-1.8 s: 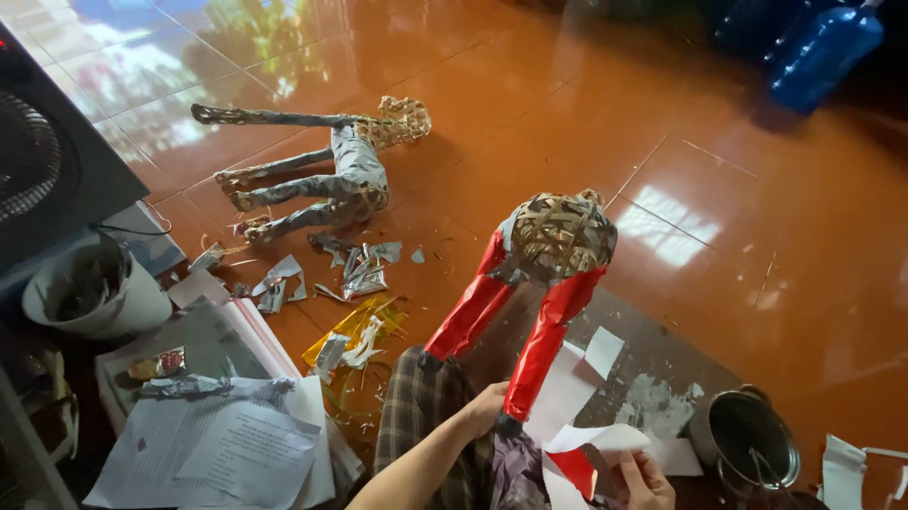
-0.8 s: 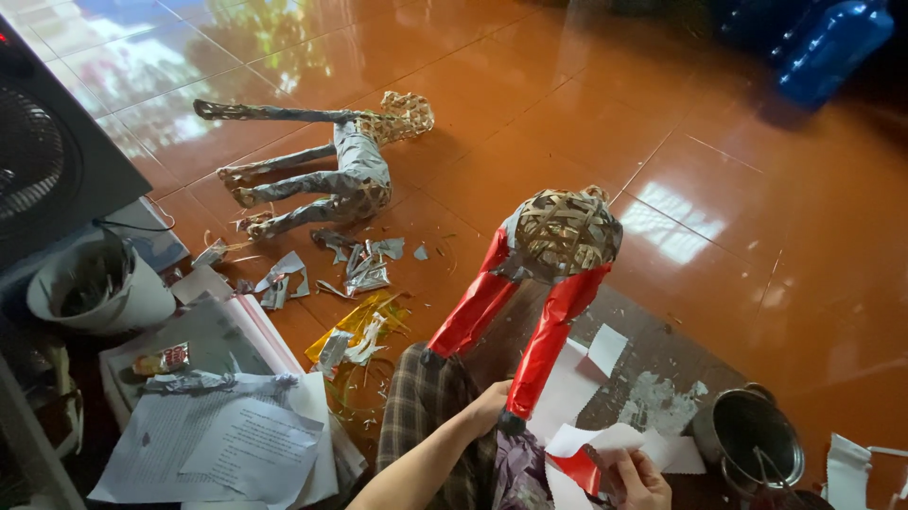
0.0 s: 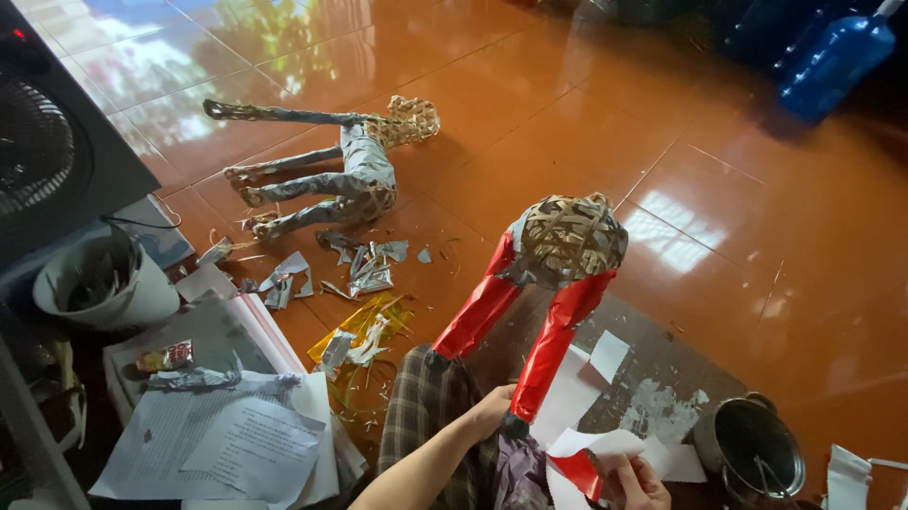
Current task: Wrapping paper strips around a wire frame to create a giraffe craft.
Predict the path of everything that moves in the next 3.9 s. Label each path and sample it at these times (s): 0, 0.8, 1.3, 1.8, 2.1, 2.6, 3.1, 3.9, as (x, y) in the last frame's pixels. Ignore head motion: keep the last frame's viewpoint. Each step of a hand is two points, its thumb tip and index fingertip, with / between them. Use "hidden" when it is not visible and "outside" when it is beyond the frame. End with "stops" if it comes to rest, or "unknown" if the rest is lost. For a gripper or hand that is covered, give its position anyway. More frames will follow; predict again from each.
left hand: (536, 406)/(539, 405) (536, 404)/(539, 406) (535, 405)/(537, 404) (505, 361)/(543, 377) (526, 371)/(539, 368) (539, 389)/(545, 372) (538, 387)/(548, 380) (533, 381)/(547, 374)

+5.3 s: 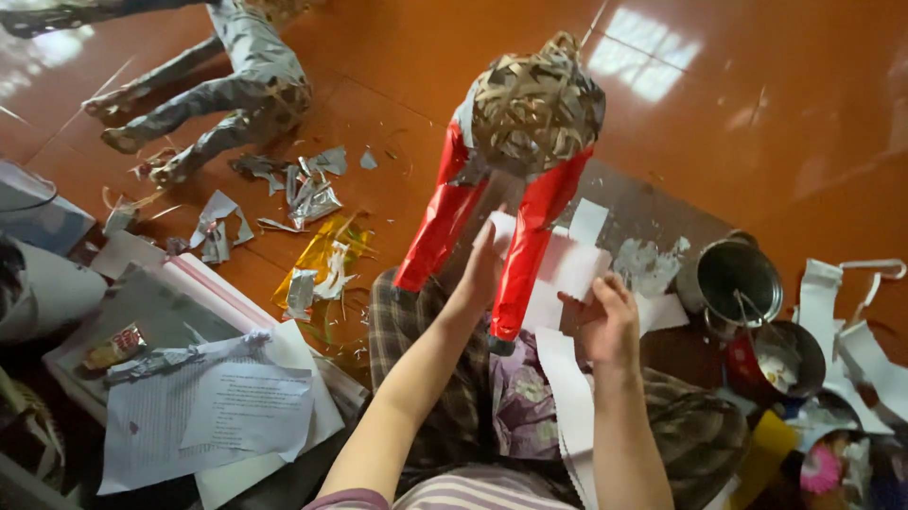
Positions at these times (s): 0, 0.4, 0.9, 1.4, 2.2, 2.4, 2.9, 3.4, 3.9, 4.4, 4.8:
woven giraffe frame with red legs: (528, 144) (530, 150) (534, 153) (549, 158) (545, 151) (541, 147) (526, 137) (521, 134) (531, 136) (516, 139) (515, 132)
red paper piece with white back: (565, 262) (582, 225) (520, 199) (529, 208) (550, 188) (582, 183) (558, 174) (550, 170) (554, 173) (546, 167) (546, 175)
left hand: (488, 219)/(519, 227) (501, 198)/(511, 201) (516, 197)/(522, 233) (510, 193)/(519, 192) (575, 225)/(562, 231) (581, 208)/(543, 187) (562, 219)/(575, 175) (561, 216)/(573, 172) (556, 233)/(562, 164) (548, 292)/(501, 233) (517, 296)/(519, 278)
right hand: (601, 281)/(601, 284) (604, 219)/(599, 223) (535, 193)/(534, 201) (532, 225)/(531, 206) (577, 226)/(576, 206) (567, 223)/(582, 203) (569, 186)/(569, 181) (564, 173)/(572, 169) (583, 142)/(583, 135) (520, 159)/(587, 126) (522, 300)/(531, 281)

